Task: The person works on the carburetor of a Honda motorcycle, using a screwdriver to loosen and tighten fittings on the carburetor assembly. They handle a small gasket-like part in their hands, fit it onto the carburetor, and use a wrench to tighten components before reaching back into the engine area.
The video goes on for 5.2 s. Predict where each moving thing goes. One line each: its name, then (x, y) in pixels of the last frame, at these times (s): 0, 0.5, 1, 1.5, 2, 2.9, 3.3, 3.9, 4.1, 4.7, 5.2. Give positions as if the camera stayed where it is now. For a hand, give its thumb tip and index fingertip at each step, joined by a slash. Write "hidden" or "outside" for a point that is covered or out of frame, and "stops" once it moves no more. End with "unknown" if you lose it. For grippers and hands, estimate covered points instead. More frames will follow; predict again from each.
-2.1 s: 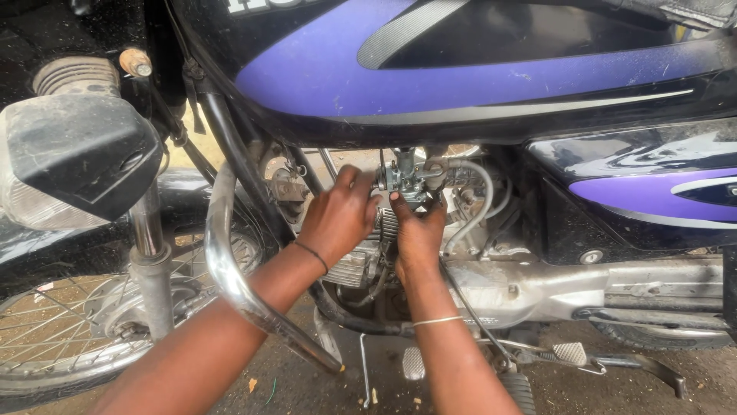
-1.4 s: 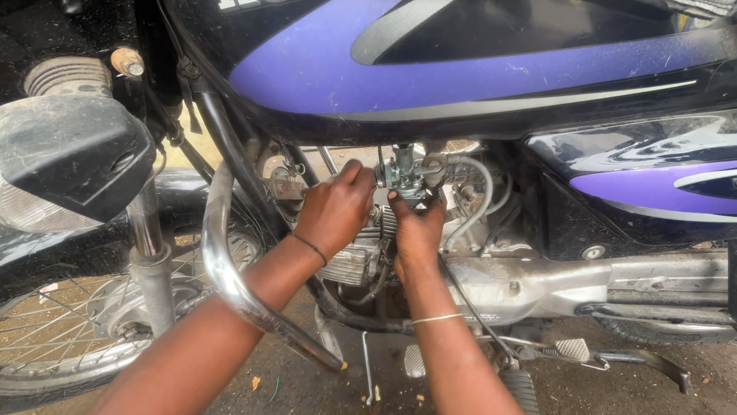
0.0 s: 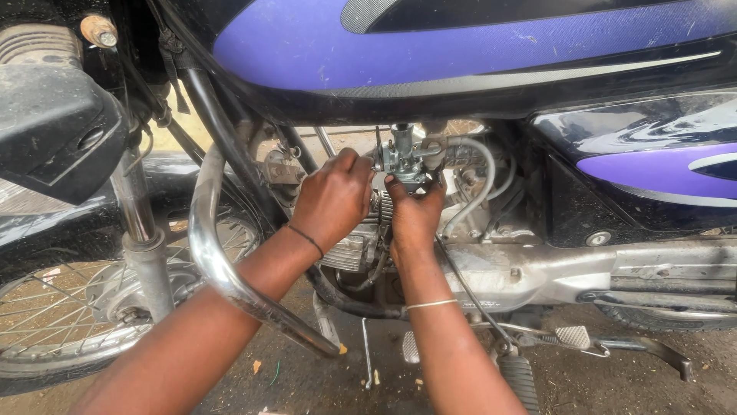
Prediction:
left hand: (368, 178)/(364, 166) (366, 181)/(363, 168) (362, 180)/(360, 169) (365, 184)/(366, 167) (367, 182)/(367, 165) (361, 180)/(355, 162) (353, 178)/(354, 172) (357, 173)/(351, 171) (357, 180)/(351, 163) stops
right hand: (389, 178)/(425, 162) (390, 179)/(424, 162) (391, 179)/(427, 160) (391, 180)/(425, 161) (387, 179)/(421, 163) (381, 186)/(410, 168) (381, 188)/(411, 167) stops

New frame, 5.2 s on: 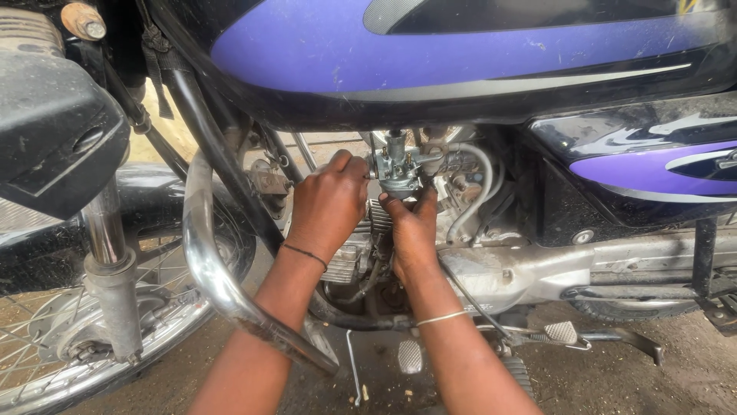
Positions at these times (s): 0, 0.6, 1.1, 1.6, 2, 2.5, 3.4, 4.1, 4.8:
left hand: (360, 184)/(357, 174) (371, 133)/(378, 143) (374, 135)/(374, 138) (378, 137)/(377, 144) (368, 135)/(378, 147) (376, 137)/(375, 145) (375, 139)/(375, 145) (367, 139)/(380, 146) (366, 134)/(377, 142)
right hand: (385, 198)/(409, 175) (388, 192)/(419, 175) (407, 162)/(418, 152) (405, 163)/(418, 151) (404, 160)/(418, 150) (408, 159)/(419, 153) (402, 164)/(415, 151) (405, 155)/(412, 148) (400, 162)/(416, 153)

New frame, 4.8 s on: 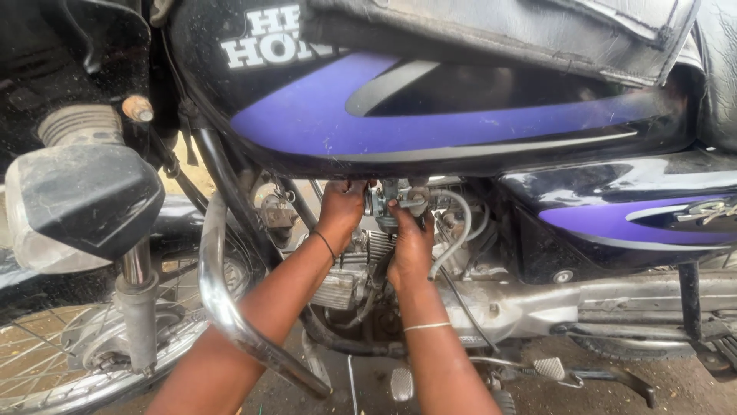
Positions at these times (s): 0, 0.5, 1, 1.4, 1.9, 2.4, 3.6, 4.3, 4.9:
thin black gasket spacer: hidden (372, 194) (366, 207) (366, 213) (367, 219) (367, 226) (368, 216) stops
left hand: (365, 178)/(375, 185) (353, 184)/(362, 185) (365, 227)/(369, 212) (375, 232)/(363, 202) (366, 246)/(361, 212) (353, 227)/(351, 205) (378, 239)/(359, 198) (383, 235)/(358, 190) (361, 210)/(357, 207)
right hand: (391, 205)/(409, 195) (396, 206)/(409, 196) (387, 206)/(397, 193) (388, 210)/(386, 202) (382, 208)/(386, 201) (384, 207)/(387, 202) (381, 213)/(388, 207) (384, 212)/(395, 202) (385, 214)/(394, 204)

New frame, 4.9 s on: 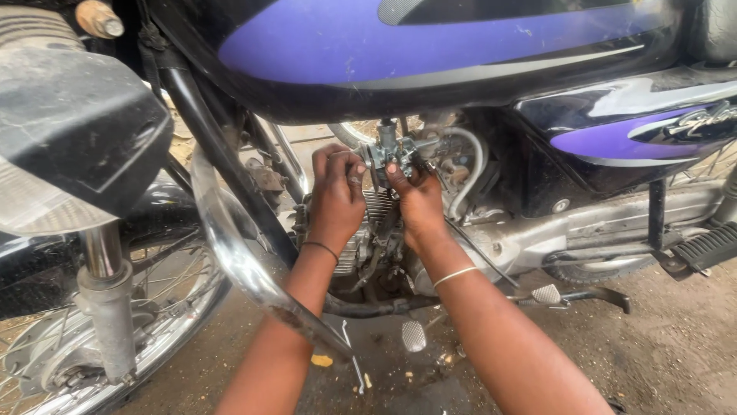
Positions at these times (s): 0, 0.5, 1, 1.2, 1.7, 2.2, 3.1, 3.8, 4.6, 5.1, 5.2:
thin black gasket spacer: (373, 171) (373, 171) (370, 171) (371, 170) (370, 170) (371, 168) (370, 167) (370, 160) (366, 154) stops
left hand: (363, 165)/(358, 162) (362, 153)/(353, 166) (357, 157)/(353, 159) (361, 149)/(351, 163) (363, 159)/(353, 160) (355, 154)/(339, 172) (386, 193)/(355, 139) (379, 185)/(361, 134) (366, 175)/(355, 130) (358, 174)/(358, 134) (370, 170)/(362, 130)
right hand: (389, 167)/(393, 158) (389, 165)/(390, 158) (375, 193)/(393, 163) (371, 192)/(396, 160) (371, 192)/(395, 160) (375, 190)/(392, 160) (384, 178)/(391, 161) (388, 167)/(403, 152) stops

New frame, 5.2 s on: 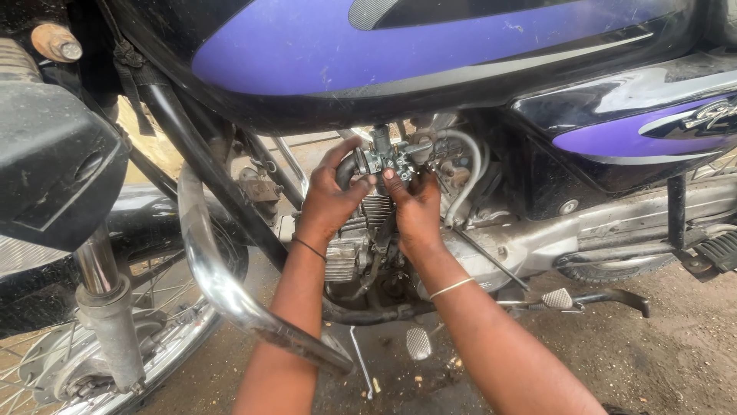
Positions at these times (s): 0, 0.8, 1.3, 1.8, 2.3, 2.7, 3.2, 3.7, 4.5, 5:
left hand: (368, 179)/(358, 138) (377, 182)/(355, 139) (373, 180)/(352, 140) (353, 159)/(356, 140) (349, 148)/(355, 139) (337, 153)/(327, 150) (340, 180)/(338, 168) (333, 183)/(337, 175) (344, 177)/(340, 175) (335, 187)/(332, 171)
right hand: (387, 171)/(400, 158) (389, 172)/(404, 155) (381, 171)/(395, 152) (375, 171)/(398, 150) (369, 172)/(383, 151) (366, 172)/(383, 153) (364, 174)/(382, 153) (367, 173)/(385, 154) (368, 175)/(379, 158) (368, 174)/(377, 159)

